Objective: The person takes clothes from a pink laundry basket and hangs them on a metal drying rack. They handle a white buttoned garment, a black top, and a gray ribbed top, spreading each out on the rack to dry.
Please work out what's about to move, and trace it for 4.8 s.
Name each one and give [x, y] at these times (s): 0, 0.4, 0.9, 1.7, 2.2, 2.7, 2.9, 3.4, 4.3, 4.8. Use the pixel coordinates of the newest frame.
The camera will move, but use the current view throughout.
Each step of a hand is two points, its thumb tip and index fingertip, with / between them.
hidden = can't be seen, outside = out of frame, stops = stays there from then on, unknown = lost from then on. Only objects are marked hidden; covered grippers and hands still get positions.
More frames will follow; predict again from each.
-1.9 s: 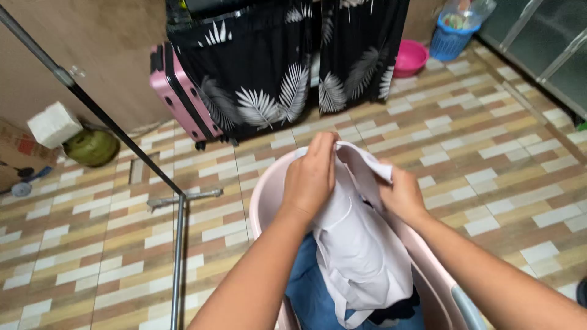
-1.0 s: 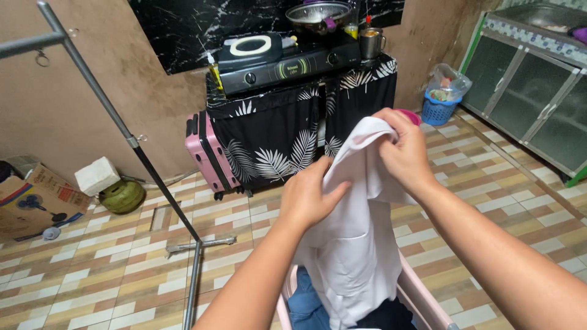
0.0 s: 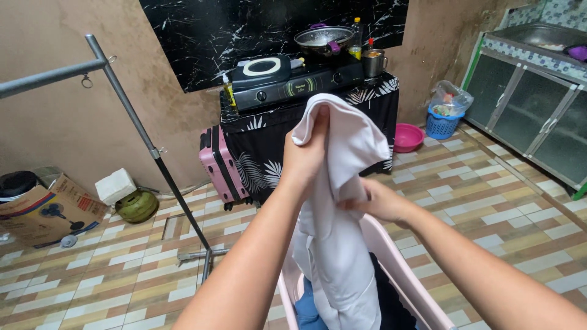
white buttoned shirt: [335, 215] [345, 211] [341, 222] [360, 218] [366, 232] [362, 222] [348, 218] [341, 202] [328, 186] [310, 163]
left hand: [327, 110]/[334, 123] [315, 120]/[320, 133] [373, 207]/[374, 159] [334, 150]/[327, 131] [352, 169]/[365, 138] [348, 162]/[349, 160] [337, 149]/[342, 141] [333, 172]/[324, 163] [272, 180]/[275, 166] [220, 144]/[219, 136]
right hand: [343, 210]/[338, 191] [378, 140]/[373, 133] [366, 122]/[361, 115] [369, 144]/[365, 152] [365, 151]/[361, 159] [373, 136]/[363, 142] [356, 157]/[346, 127] [365, 147]/[359, 115] [411, 76]/[402, 78] [405, 6]/[395, 6]

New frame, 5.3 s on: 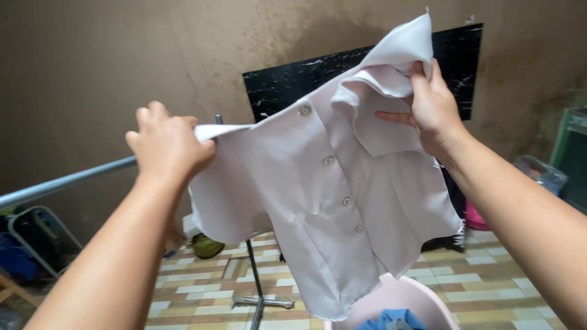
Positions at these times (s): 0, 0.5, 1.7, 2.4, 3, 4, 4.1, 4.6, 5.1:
white buttoned shirt: [326, 179] [252, 183] outside outside outside outside outside outside outside
left hand: [204, 141]/[193, 129] [77, 127]/[42, 103] unknown
right hand: [416, 63]/[403, 54] [311, 75]/[316, 62] [44, 114]/[76, 47] outside/[7, 63] outside outside/[3, 118] outside outside/[4, 108] [8, 115]/[10, 111]

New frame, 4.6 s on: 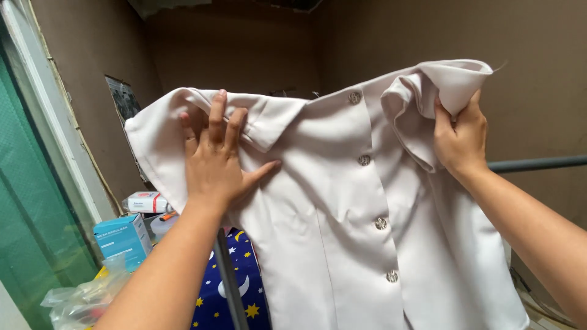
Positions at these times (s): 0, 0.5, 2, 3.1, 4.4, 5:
white buttoned shirt: [344, 202] [337, 203] [349, 223] [356, 215] [352, 219] [352, 220]
left hand: [281, 162]/[242, 105] [279, 157]/[244, 101] [277, 174]/[264, 175] [301, 172]/[294, 172] [273, 200]/[282, 173] [258, 176]/[251, 180]
right hand: [441, 104]/[454, 88] [455, 96]/[454, 91] [397, 156]/[410, 152] [439, 166]/[452, 156] [458, 176]/[485, 160] [486, 167]/[491, 162]

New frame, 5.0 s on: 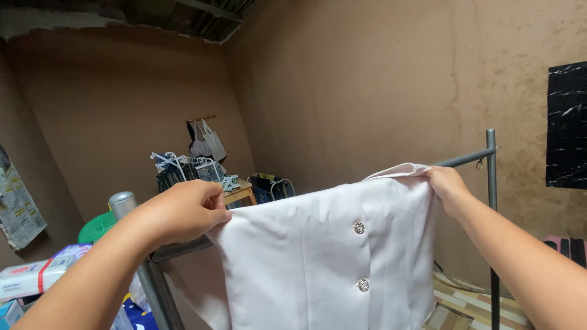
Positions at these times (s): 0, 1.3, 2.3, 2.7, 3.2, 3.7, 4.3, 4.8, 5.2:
white buttoned shirt: [328, 243] [328, 222] [339, 223] [321, 228] [323, 233] [329, 230] [338, 231] stops
left hand: [227, 217]/[219, 223] [241, 188]/[232, 195] [249, 181]/[227, 200] [267, 195]/[254, 215] [247, 203]/[242, 213] [253, 217]/[245, 215] [272, 209]/[262, 203] [281, 195]/[277, 206] [290, 187]/[283, 203]
right hand: [419, 172]/[420, 167] [392, 197]/[415, 169] [427, 179]/[414, 168] [398, 176]/[386, 167] [399, 180]/[406, 169] [405, 186]/[406, 178] [411, 178]/[408, 177] [409, 171]/[403, 162] [397, 170]/[391, 162]

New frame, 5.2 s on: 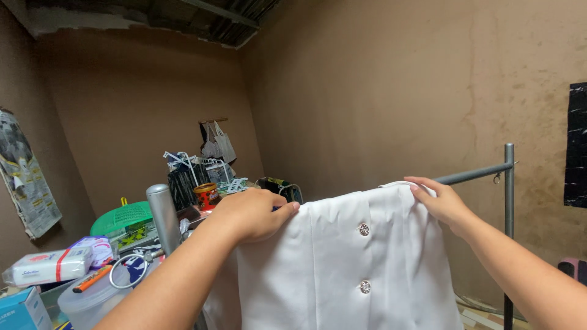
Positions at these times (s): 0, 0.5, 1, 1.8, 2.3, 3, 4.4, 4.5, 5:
white buttoned shirt: [344, 249] [349, 249] [339, 250] [334, 251] [361, 188] stops
left hand: [292, 203]/[284, 218] [290, 197]/[290, 207] [294, 197]/[290, 203] [294, 188]/[287, 203] [369, 170]/[356, 171] outside unknown
right hand: [409, 189]/[403, 180] [414, 185]/[409, 178] [410, 186]/[406, 179] [410, 178]/[406, 177] [465, 167]/[455, 158] outside unknown

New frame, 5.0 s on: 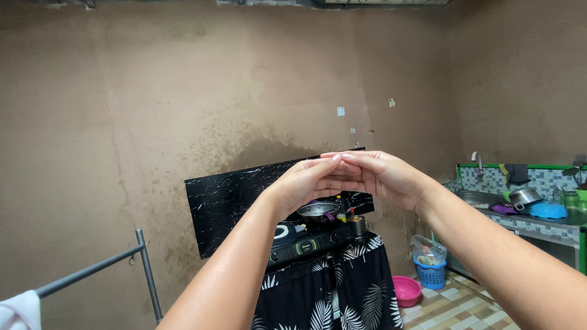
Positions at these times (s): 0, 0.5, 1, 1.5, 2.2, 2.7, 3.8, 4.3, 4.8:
left hand: [337, 156]/[354, 170] [356, 161]/[371, 175] [367, 177]/[380, 194] [378, 214]/[392, 233] [398, 290]/[411, 304] outside outside outside outside
right hand: [345, 155]/[324, 154] [363, 163]/[342, 159] [374, 180]/[356, 175] [388, 219]/[373, 217] [404, 295]/[389, 291] outside outside outside outside

